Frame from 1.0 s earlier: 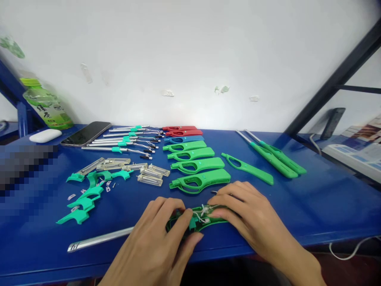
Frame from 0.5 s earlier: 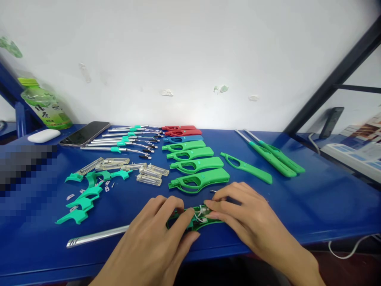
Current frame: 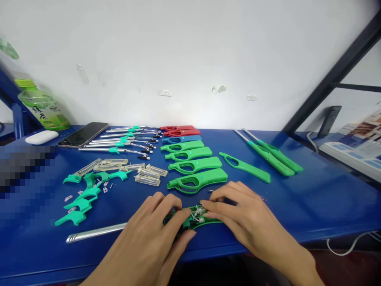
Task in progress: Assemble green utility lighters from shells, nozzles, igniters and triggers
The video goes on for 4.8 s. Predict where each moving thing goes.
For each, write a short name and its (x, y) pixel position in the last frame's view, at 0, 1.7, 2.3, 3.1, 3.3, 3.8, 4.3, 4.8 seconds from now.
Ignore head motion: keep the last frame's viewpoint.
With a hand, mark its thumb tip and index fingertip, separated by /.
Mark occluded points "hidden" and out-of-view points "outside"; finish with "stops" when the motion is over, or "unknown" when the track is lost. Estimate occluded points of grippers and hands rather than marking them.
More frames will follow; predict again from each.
green lighter body with metal nozzle: (188, 217) (185, 217) (176, 221) (177, 219) (176, 220) (181, 227) (185, 233) (182, 225)
green lighter shell cover half: (245, 167) (256, 166) (192, 217) (192, 217) (192, 216) (199, 224) (205, 229) (203, 220)
left hand: (189, 225)/(191, 222) (170, 217)/(181, 191) (153, 222)/(171, 204) (141, 228)/(147, 202) (140, 220)/(151, 212) (144, 229)/(164, 216) (146, 234)/(167, 221) (149, 226)/(166, 208)
right hand: (211, 212)/(199, 207) (279, 186)/(272, 168) (221, 222)/(202, 207) (220, 225)/(201, 210) (221, 224)/(203, 209) (228, 232)/(211, 208) (230, 237)/(213, 210) (228, 231)/(222, 207)

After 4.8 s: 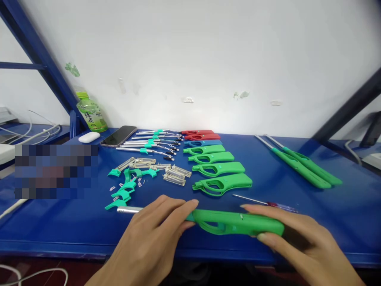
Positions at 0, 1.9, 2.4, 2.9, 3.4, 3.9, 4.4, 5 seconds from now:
green lighter body with metal nozzle: (211, 222) (211, 232) (219, 240) (215, 236) (216, 235) (217, 233) (218, 237) (218, 241)
green lighter shell cover half: (234, 219) (229, 229) (232, 239) (232, 237) hidden hidden hidden hidden
right hand: (258, 235)/(249, 211) (247, 237)/(240, 222) (247, 258)/(233, 226) (252, 256)/(240, 227) (260, 233)/(254, 245) (248, 258)/(236, 223) (251, 267)/(238, 225) (252, 265)/(242, 233)

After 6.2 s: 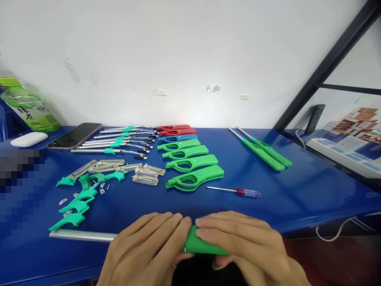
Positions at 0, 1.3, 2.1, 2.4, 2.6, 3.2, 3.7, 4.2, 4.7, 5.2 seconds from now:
green lighter body with metal nozzle: (190, 241) (192, 244) (175, 224) (178, 222) (179, 220) (182, 223) (181, 242) (186, 221) (180, 222) (181, 221)
green lighter shell cover half: hidden hidden (199, 217) (198, 216) (198, 215) (202, 214) (202, 234) (205, 215) (200, 218) (199, 216)
left hand: (176, 235)/(191, 226) (192, 243)/(193, 224) (145, 230)/(166, 209) (150, 230)/(169, 205) (153, 232)/(168, 202) (143, 241)/(161, 214) (167, 245)/(164, 221) (144, 229)/(153, 216) (156, 229)/(167, 208) (161, 228)/(164, 210)
right hand: (217, 246)/(202, 237) (210, 257)/(199, 240) (228, 223)/(221, 214) (226, 207)/(218, 204) (231, 204)/(216, 201) (215, 216)/(215, 206) (223, 236)/(211, 224) (218, 224)/(211, 206) (209, 228)/(197, 204) (212, 218)/(200, 204)

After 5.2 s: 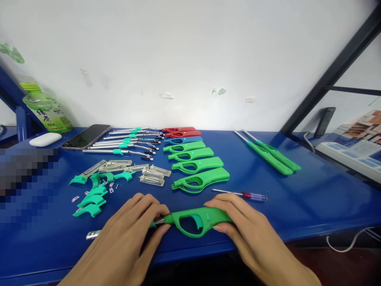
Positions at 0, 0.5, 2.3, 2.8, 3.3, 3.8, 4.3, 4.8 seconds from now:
green lighter body with metal nozzle: (187, 222) (185, 223) (191, 218) (192, 218) (193, 219) (194, 220) (194, 218) (195, 217)
green lighter shell cover half: (205, 218) (203, 220) (267, 180) (271, 180) (256, 184) (248, 186) (230, 192) (228, 196)
left hand: (168, 228)/(170, 210) (167, 225)/(170, 219) (164, 225)/(162, 217) unknown
right hand: (218, 220)/(206, 206) (200, 232)/(194, 210) (290, 167)/(255, 163) (294, 172)/(255, 166) (262, 182)/(248, 170) (250, 188)/(243, 171) (230, 195)/(222, 178) (227, 196)/(218, 178)

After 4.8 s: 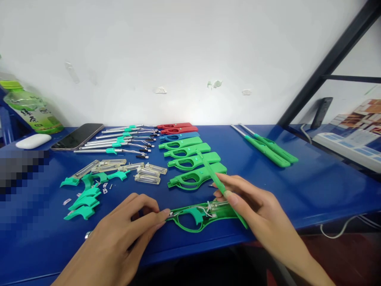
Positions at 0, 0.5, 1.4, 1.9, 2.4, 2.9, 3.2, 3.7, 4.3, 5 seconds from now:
green lighter body with metal nozzle: (192, 214) (192, 215) (201, 212) (206, 211) (209, 210) (207, 210) (207, 208) (209, 208) (210, 205) (212, 205)
green lighter shell cover half: (225, 191) (240, 186) (239, 184) (231, 185) (230, 184) (230, 184) (230, 183) (253, 173) (233, 179) (230, 178)
left hand: (163, 220)/(171, 221) (155, 223)/(171, 211) (189, 215)/(201, 210) (187, 223)/(200, 202) (189, 229)/(205, 201) (183, 224)/(203, 209) (182, 222)/(204, 215) (184, 223)/(205, 208) (209, 211)/(214, 200) (210, 211)/(214, 203)
right hand: (223, 192)/(214, 174) (243, 182)/(227, 171) (243, 187)/(226, 170) (234, 190)/(221, 174) (234, 189)/(222, 175) (234, 189)/(223, 173) (233, 189)/(220, 174) (256, 174)/(240, 163) (235, 183)/(223, 167) (231, 181)/(221, 170)

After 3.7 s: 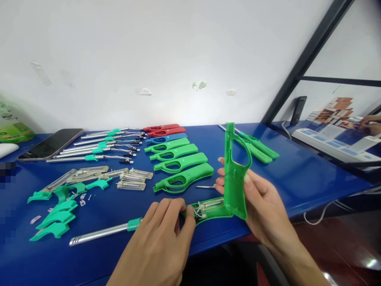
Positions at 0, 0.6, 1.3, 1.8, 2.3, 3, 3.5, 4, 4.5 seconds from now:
green lighter body with metal nozzle: (195, 211) (196, 209) (198, 207) (199, 208) (200, 207) (200, 207) (199, 206) (164, 219) (159, 223)
green lighter shell cover half: (235, 173) (217, 180) (214, 180) (214, 180) (213, 180) (213, 180) (239, 170) (199, 195) (186, 212)
left hand: (170, 230)/(192, 212) (195, 215)/(201, 203) (196, 214)/(201, 205) (196, 215)/(202, 204) (197, 216)/(205, 211) (199, 216)/(209, 209) (199, 219)/(205, 209) (112, 211)/(126, 194) (144, 223)/(159, 210)
right hand: (238, 174)/(223, 164) (219, 184)/(208, 168) (215, 182)/(206, 171) (215, 182)/(206, 171) (214, 183)/(205, 172) (214, 184)/(206, 171) (243, 176)/(234, 160) (231, 203)/(197, 187) (219, 208)/(183, 203)

